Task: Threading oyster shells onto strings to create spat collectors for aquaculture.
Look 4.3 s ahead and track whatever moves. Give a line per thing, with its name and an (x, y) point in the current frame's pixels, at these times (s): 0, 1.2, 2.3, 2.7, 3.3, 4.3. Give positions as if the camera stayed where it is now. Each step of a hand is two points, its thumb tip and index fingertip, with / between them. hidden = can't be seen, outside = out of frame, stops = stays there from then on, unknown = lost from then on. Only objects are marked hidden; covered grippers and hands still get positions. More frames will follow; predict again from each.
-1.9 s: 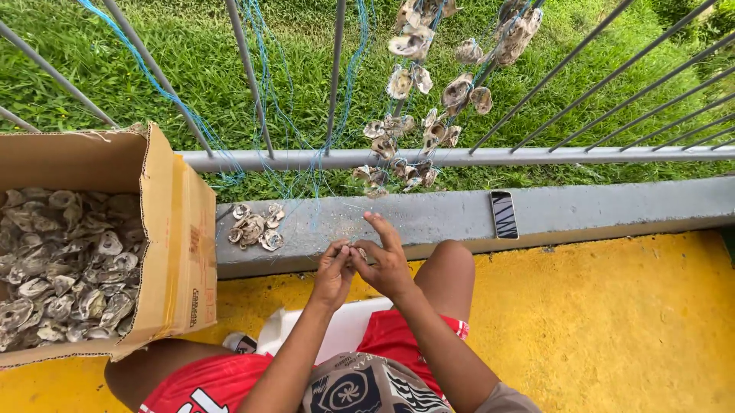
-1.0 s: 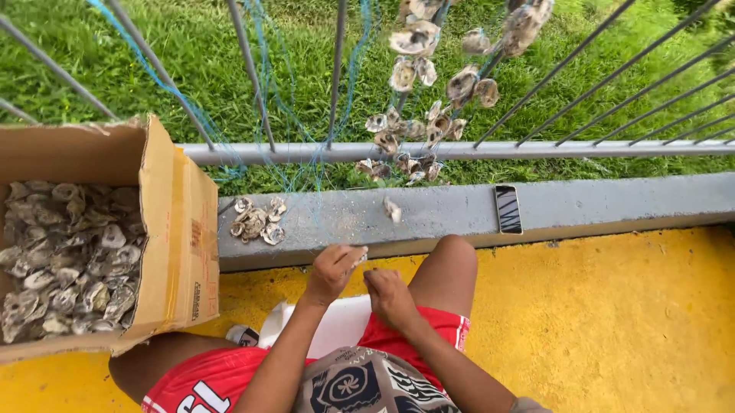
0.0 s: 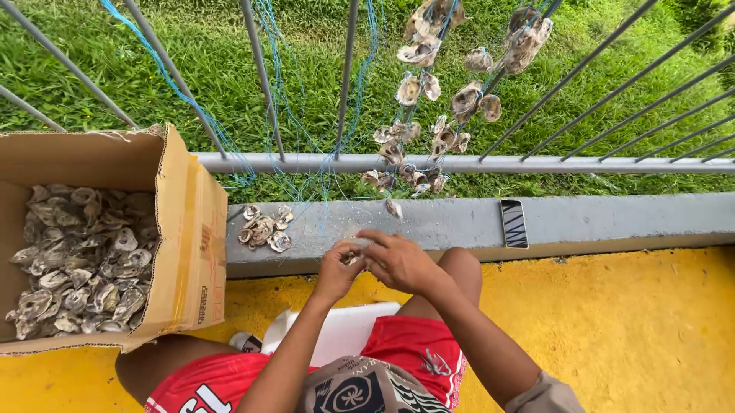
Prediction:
small oyster shell: (350, 257) (359, 270) (365, 262) (363, 261) (377, 264) (375, 224)
thin blue string with shells: (365, 241) (364, 249) (375, 252) (373, 250) (384, 265) hidden
left hand: (365, 254)/(363, 251) (352, 253)/(351, 253) (373, 264)/(370, 259) (374, 264)/(370, 255) (381, 264)/(379, 249) (371, 240)/(373, 214)
right hand: (369, 264)/(365, 252) (362, 261)/(362, 251) (377, 269)/(377, 262) (374, 259)/(377, 256) (385, 272)/(388, 269) (399, 293)/(398, 290)

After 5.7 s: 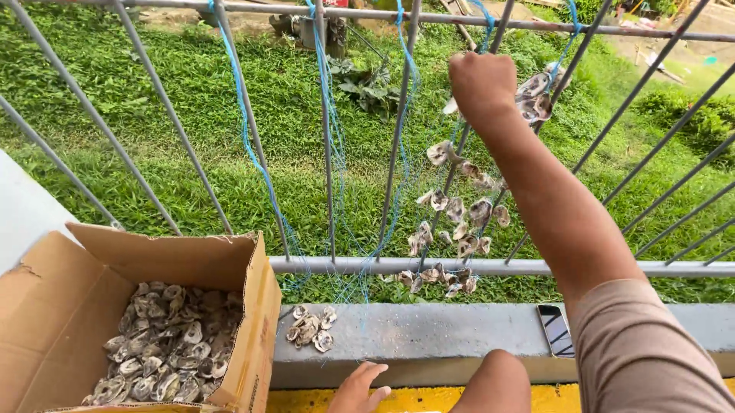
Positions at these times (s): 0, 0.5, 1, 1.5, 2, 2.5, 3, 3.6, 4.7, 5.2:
whitish oyster shell: hidden hidden hidden hidden hidden hidden (312, 285) (370, 320) (376, 323) (390, 314)
thin blue string: hidden (499, 155) (521, 196) (547, 246) hidden hidden hidden (444, 267) (450, 280) (439, 306)
left hand: (388, 391)/(384, 368) (354, 375)/(349, 362) (318, 327)/(315, 327) (318, 326)/(317, 323) (326, 324)/(318, 315) (326, 295)/(318, 295) (315, 288)/(307, 286) (366, 324)/(365, 313) (367, 320)/(385, 306) (392, 334)/(398, 305)
right hand: (469, 77)/(467, 81) (490, 196)/(494, 195) (501, 382)/(491, 366) outside (733, 398)/(714, 388) unknown

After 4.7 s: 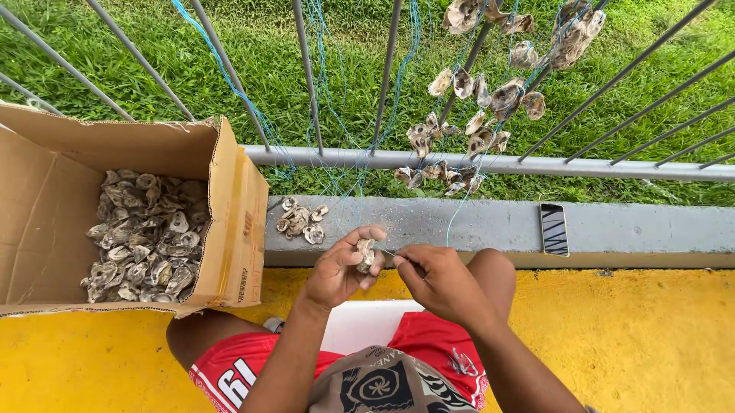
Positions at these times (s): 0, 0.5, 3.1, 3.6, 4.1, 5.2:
whitish oyster shell: (365, 255) (383, 244) outside outside outside outside
thin blue string: (457, 212) (439, 237) (577, 222) outside outside (399, 169)
left hand: (355, 252)/(377, 235) (383, 266)/(392, 232) outside outside outside outside
right hand: (397, 261)/(398, 264) (394, 255)/(390, 246) (671, 396)/(677, 401) outside outside (373, 293)/(363, 277)

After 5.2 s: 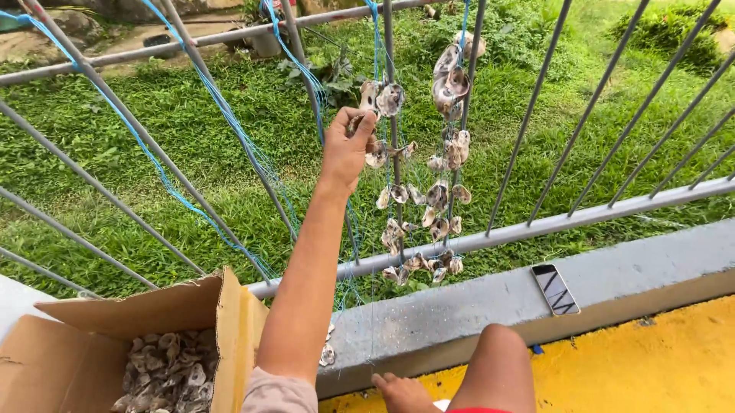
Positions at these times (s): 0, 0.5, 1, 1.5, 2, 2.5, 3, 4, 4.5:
grey-brown oyster shell: hidden hidden hidden hidden (324, 343) (340, 340) (352, 341) (377, 374) (391, 345)
thin blue string: (372, 264) (389, 297) (409, 336) (455, 293) (444, 278) (351, 318) (315, 350) (402, 304) (417, 287)
left hand: (374, 117)/(372, 125) (357, 160)/(368, 161) (336, 302)/(338, 296) (324, 343)/(326, 338) (329, 345)/(326, 340) (333, 334)/(342, 321) (344, 335)/(356, 322) (382, 370)/(382, 361) (389, 344)/(388, 337)
right hand: (391, 394)/(378, 378) (428, 357)/(423, 333) (510, 371)/(503, 359) (509, 378)/(504, 373) (478, 352)/(479, 346) (381, 328)/(378, 326) (363, 328)/(365, 323) (385, 380)/(373, 368) (464, 368)/(448, 357)

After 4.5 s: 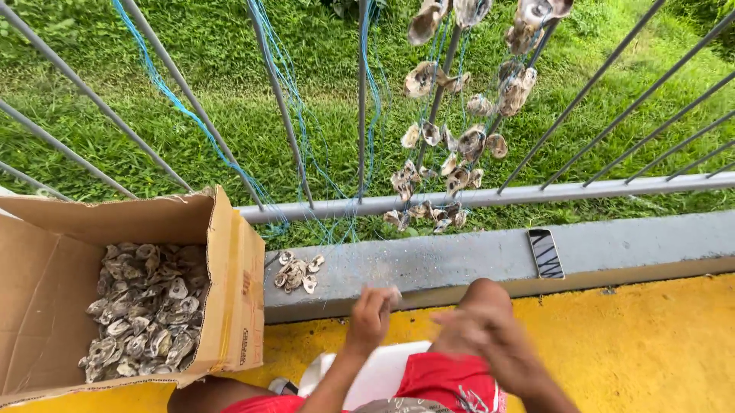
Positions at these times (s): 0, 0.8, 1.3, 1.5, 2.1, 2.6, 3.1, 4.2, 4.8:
grey-brown oyster shell: (392, 297) (395, 95) (405, 112) (414, 105) (419, 117) (400, 124) (422, 120) (416, 98) (416, 98)
thin blue string: (430, 245) (472, 218) (507, 22) (501, 66) (531, 109) (422, 155) (408, 221) (453, 227) (482, 247)
left hand: (390, 296)/(390, 290) (400, 91)/(396, 85) (407, 91)/(412, 87) (422, 100)/(418, 89) (413, 121)/(413, 109) (399, 107)/(400, 108) (422, 111)/(422, 107) (313, 270)/(307, 271) (305, 263)/(301, 257)
right hand: (471, 333)/(456, 320) (553, 369)/(554, 360) (429, 63)/(428, 61) (436, 67)/(432, 55) (427, 78)/(422, 69) (455, 183)/(450, 185) (393, 309)/(383, 299) (518, 303)/(503, 296) (614, 309)/(602, 268)

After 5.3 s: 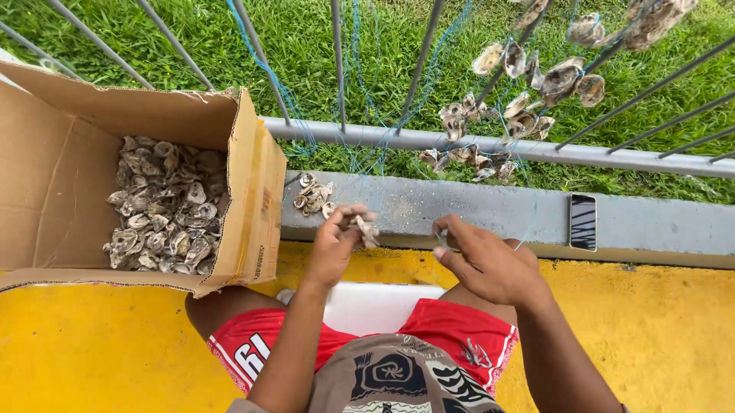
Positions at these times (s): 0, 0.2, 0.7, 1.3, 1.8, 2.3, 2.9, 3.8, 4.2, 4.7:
rough pale oyster shell: (365, 231) (368, 240) (381, 240) (401, 244) (418, 217) (480, 115) (466, 141) (467, 177) (457, 172) (465, 155)
thin blue string: (528, 218) (521, 225) (522, 217) (442, 211) (487, 252) (596, 239) (537, 233) (512, 150) (474, 138) (442, 202)
left hand: (362, 225)/(365, 210) (365, 228)/(378, 216) (376, 228)/(395, 216) (408, 242)/(410, 230) (419, 217)/(422, 207) (476, 113)/(485, 100) (475, 139)/(472, 126) (476, 173)/(471, 163) (467, 165)/(464, 157) (474, 151)/(472, 142)
right hand: (440, 247)/(438, 234) (434, 238)/(438, 235) (432, 234)/(437, 238) (426, 235)/(422, 219) (572, 277)/(579, 275) (725, 386)/(728, 358) (614, 368)/(619, 372) (513, 134)/(502, 123) (452, 224)/(447, 220) (424, 249)/(420, 239)

